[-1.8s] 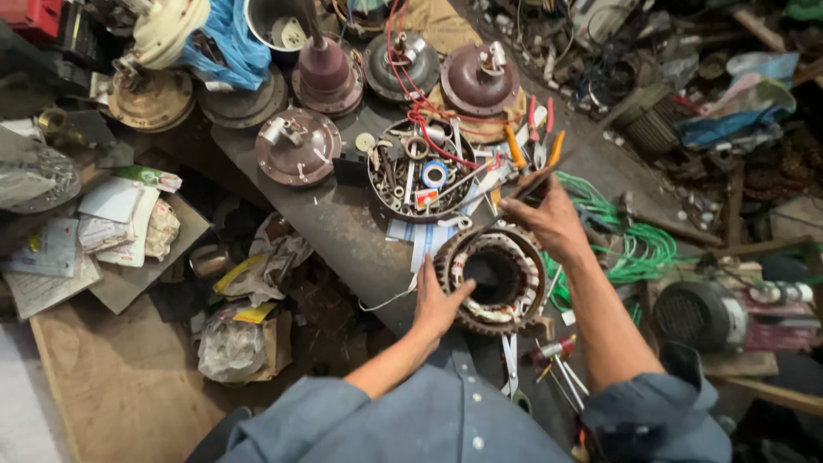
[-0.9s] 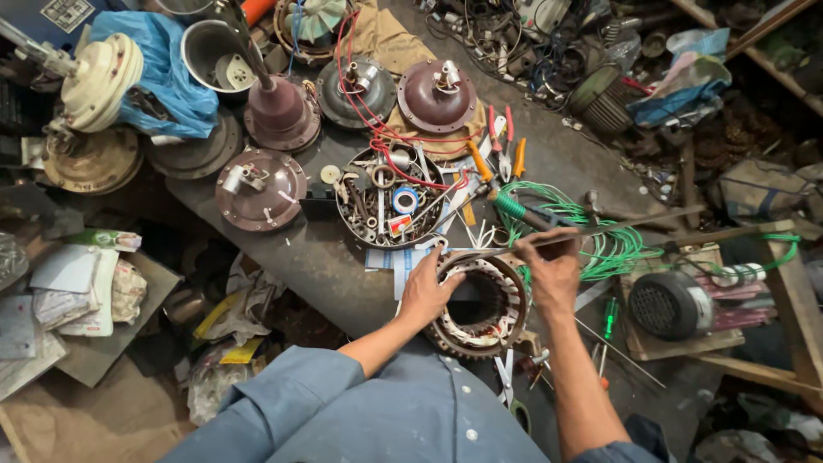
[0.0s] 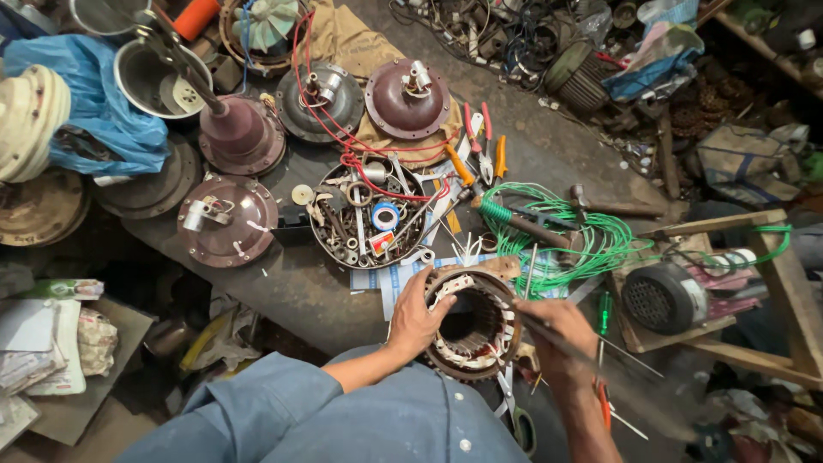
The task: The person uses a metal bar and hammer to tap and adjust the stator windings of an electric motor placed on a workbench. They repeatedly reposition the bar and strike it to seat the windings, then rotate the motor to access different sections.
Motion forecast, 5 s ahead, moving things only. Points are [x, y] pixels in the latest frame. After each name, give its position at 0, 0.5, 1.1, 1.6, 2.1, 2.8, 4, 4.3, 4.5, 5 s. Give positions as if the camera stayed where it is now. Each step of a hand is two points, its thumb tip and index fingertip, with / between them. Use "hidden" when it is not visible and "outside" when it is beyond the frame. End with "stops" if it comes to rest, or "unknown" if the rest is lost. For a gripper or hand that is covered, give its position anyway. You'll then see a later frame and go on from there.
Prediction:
long flat metal bar: [585, 360] [549, 373] [522, 369] [553, 406] [559, 414] [575, 408] [625, 300] [616, 352] [614, 378] [583, 365]
right hand: [525, 317]/[526, 305] [494, 315]/[488, 295] [508, 325]/[486, 301] [529, 355]/[528, 330] [529, 361]/[532, 339] [527, 351]/[528, 332] [569, 307]/[556, 310] [563, 338]/[549, 339] [559, 352]/[545, 351] [528, 349]/[533, 352]

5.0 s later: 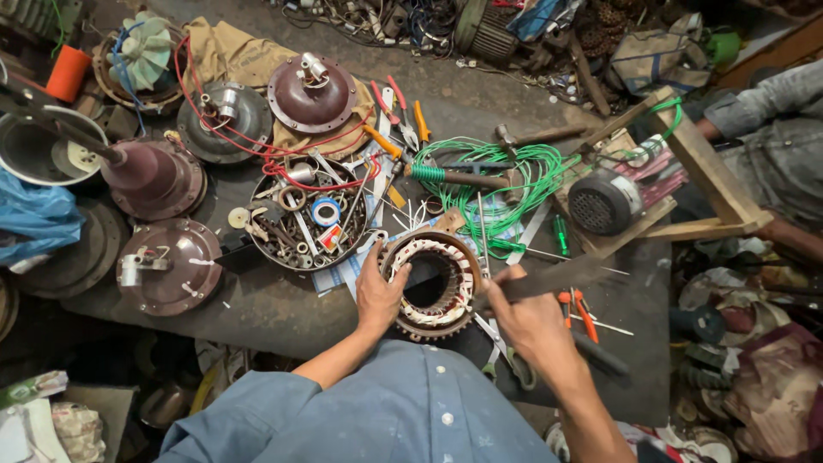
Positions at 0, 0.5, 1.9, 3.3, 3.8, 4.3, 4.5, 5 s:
long flat metal bar: [540, 283] [486, 287] [644, 389] [614, 407] [533, 265] [538, 203] [581, 220] [583, 222]
left hand: [407, 266]/[379, 241] [406, 268]/[378, 241] [461, 297]/[488, 281] [458, 298]/[510, 255] [461, 295]/[475, 278] [461, 294]/[486, 257] [463, 291]/[508, 241] [461, 288]/[504, 234]
right hand: [487, 286]/[495, 289] [462, 295]/[478, 301] [547, 348]/[543, 342] [529, 337]/[521, 329] [500, 288]/[493, 270] [499, 243]/[498, 244] [533, 245]/[522, 250] [534, 250]/[523, 254]

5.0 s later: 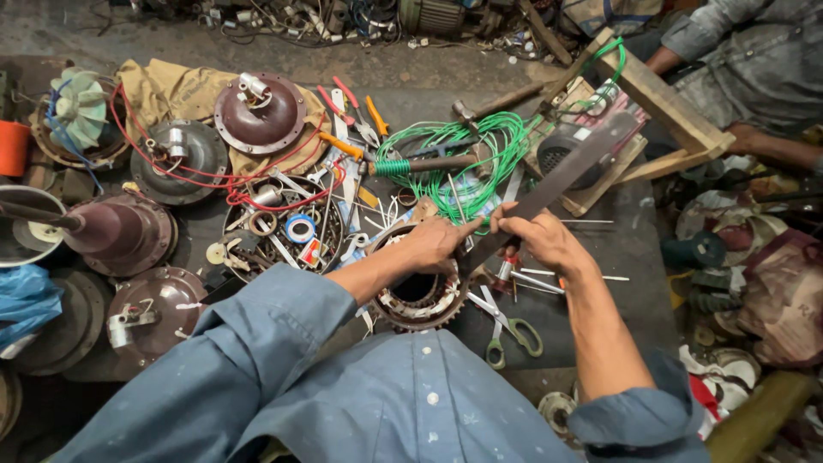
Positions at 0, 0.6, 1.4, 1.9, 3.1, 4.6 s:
long flat metal bar: [550, 188] [549, 183] [554, 181] [556, 182] [512, 283] [470, 216]
left hand: [450, 278]/[480, 215] [457, 292]/[484, 232] [463, 280]/[483, 236] [465, 262]/[480, 226] [428, 325]/[405, 240] [409, 301]/[356, 243]
right hand: [508, 226]/[500, 233] [502, 223]/[497, 231] [505, 223]/[499, 232] [505, 225]/[499, 233] [464, 290]/[463, 285] [442, 240]/[441, 227]

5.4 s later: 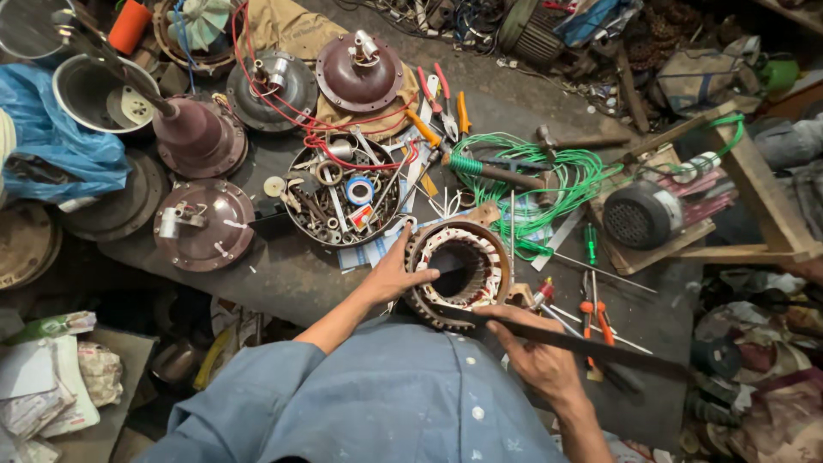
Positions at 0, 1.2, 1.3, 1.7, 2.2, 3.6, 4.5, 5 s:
rusty motor stator with windings: [458, 273] [459, 272] [459, 275] [447, 274] [466, 333] [463, 382] [504, 383] [478, 374]
long flat metal bar: [566, 343] [668, 332] [703, 324] [535, 316] [525, 344] hidden hidden [547, 320]
left hand: [434, 277]/[404, 224] [434, 267]/[407, 222] [436, 265]/[413, 224] [427, 251]/[427, 219] [445, 302]/[454, 268] [442, 347]/[471, 343] [475, 376]/[512, 380] [460, 374]/[461, 368]
right hand: [490, 327]/[483, 310] [613, 315]/[586, 316] [625, 320]/[607, 324] [535, 341]/[550, 320] [520, 373]/[536, 353] [512, 401]/[537, 374] [526, 382]/[537, 355] [518, 366]/[523, 334]

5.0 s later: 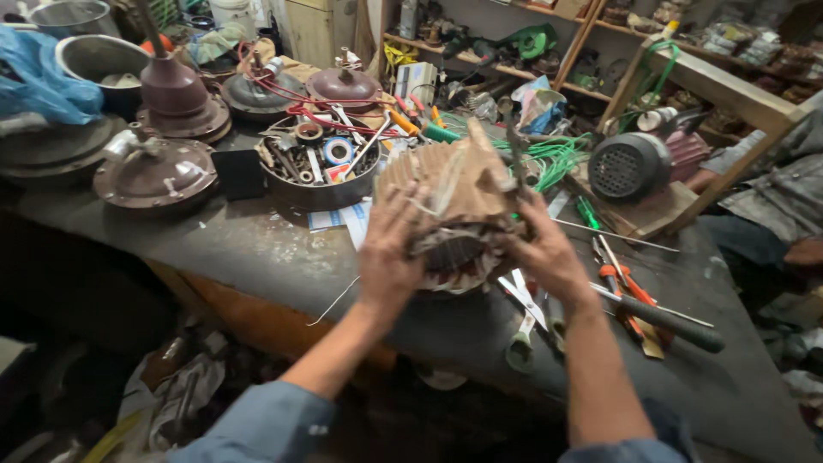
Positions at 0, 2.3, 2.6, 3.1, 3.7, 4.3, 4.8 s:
long flat metal bar: [517, 161] hidden hidden hidden [456, 309] [460, 341] [465, 338]
wooden-handled ball-peen hammer: [533, 108] [533, 108] [533, 108] [555, 124] [567, 90] [600, 398] [572, 390]
right hand: [500, 241]/[499, 208] [579, 249]/[579, 232] [540, 150]/[534, 137] [540, 128]/[534, 122] [582, 53]/[584, 42] [573, 365]/[588, 299] [538, 359]/[552, 293]

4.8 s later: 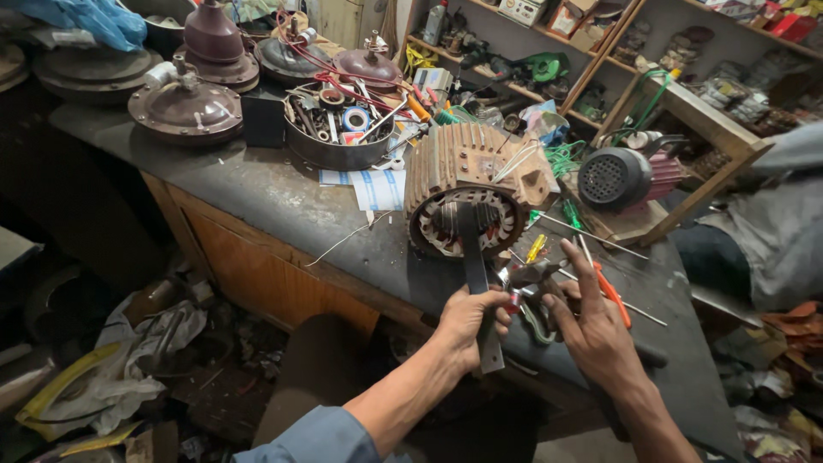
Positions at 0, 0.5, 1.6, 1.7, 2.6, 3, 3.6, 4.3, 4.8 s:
long flat metal bar: [478, 286] [478, 280] [473, 290] [476, 296] [473, 306] [474, 275] [479, 280] [478, 291] [476, 281]
wooden-handled ball-peen hammer: [576, 328] [567, 302] [533, 241] [535, 243] [541, 325] [542, 284] [553, 232] [582, 331] [582, 331]
short steel pipe: hidden hidden hidden hidden hidden [788, 115] [788, 115] [652, 294] [657, 259]
left hand: [505, 294]/[497, 288] [501, 290]/[499, 288] [499, 312]/[498, 304] [500, 313]/[499, 306] [493, 318]/[492, 313] [496, 289]/[496, 288] [502, 286]/[500, 289] [500, 297]/[503, 292] [500, 288]/[498, 286]
right hand: [548, 301]/[570, 243] [547, 282]/[567, 223] [507, 238]/[513, 177] [508, 237]/[514, 177] [514, 304]/[522, 245] [519, 264]/[534, 202] [527, 228]/[546, 167] [606, 283]/[603, 254] [645, 282]/[663, 257]

